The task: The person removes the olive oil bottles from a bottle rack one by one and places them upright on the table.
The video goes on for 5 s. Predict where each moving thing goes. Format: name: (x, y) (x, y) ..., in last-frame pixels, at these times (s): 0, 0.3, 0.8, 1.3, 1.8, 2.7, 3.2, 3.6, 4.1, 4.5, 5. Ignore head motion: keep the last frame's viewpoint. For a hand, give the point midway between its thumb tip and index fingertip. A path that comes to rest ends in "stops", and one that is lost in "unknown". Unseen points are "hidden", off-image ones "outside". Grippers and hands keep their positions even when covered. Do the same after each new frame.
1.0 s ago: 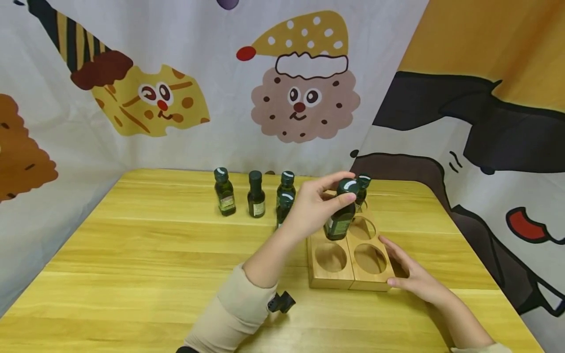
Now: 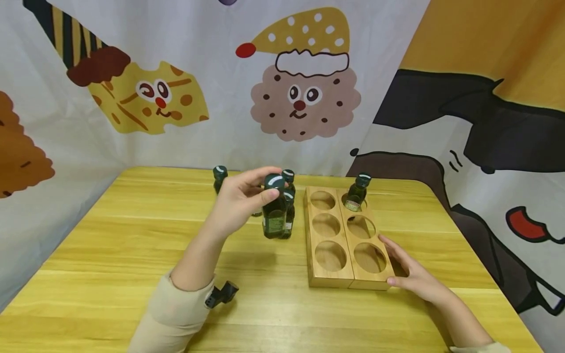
small green olive oil bottle: (275, 208) (260, 199) (257, 200) (255, 207) (257, 214) stops
left hand: (282, 183) (267, 174) (261, 176) (259, 183) (262, 195) (261, 196) (266, 183) (291, 186) (339, 187) (358, 182) (364, 175)

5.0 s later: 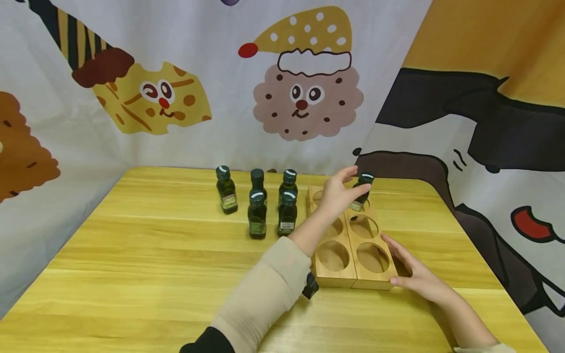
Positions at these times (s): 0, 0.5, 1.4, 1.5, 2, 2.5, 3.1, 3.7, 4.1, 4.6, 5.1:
small green olive oil bottle: (361, 193) (361, 192) (361, 191) (361, 191) (364, 184) (366, 178) (344, 179) (290, 174) (253, 177) (221, 179) (216, 187)
left hand: (367, 174) (370, 177) (372, 176) (372, 175) (377, 164) (381, 156) (358, 153) (298, 149) (257, 150) (220, 153) (214, 162)

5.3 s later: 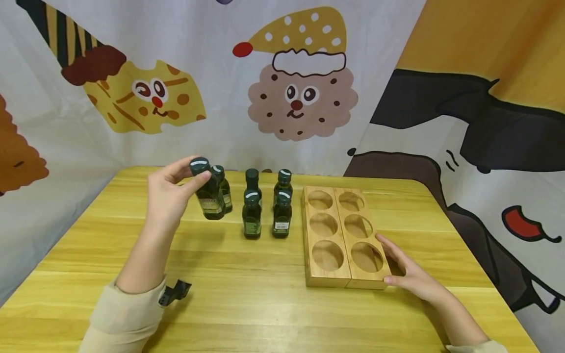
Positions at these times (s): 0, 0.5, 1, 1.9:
small green olive oil bottle: (208, 190) (212, 198) (215, 206) (217, 213)
left hand: (207, 166) (212, 174) (216, 184) (218, 193)

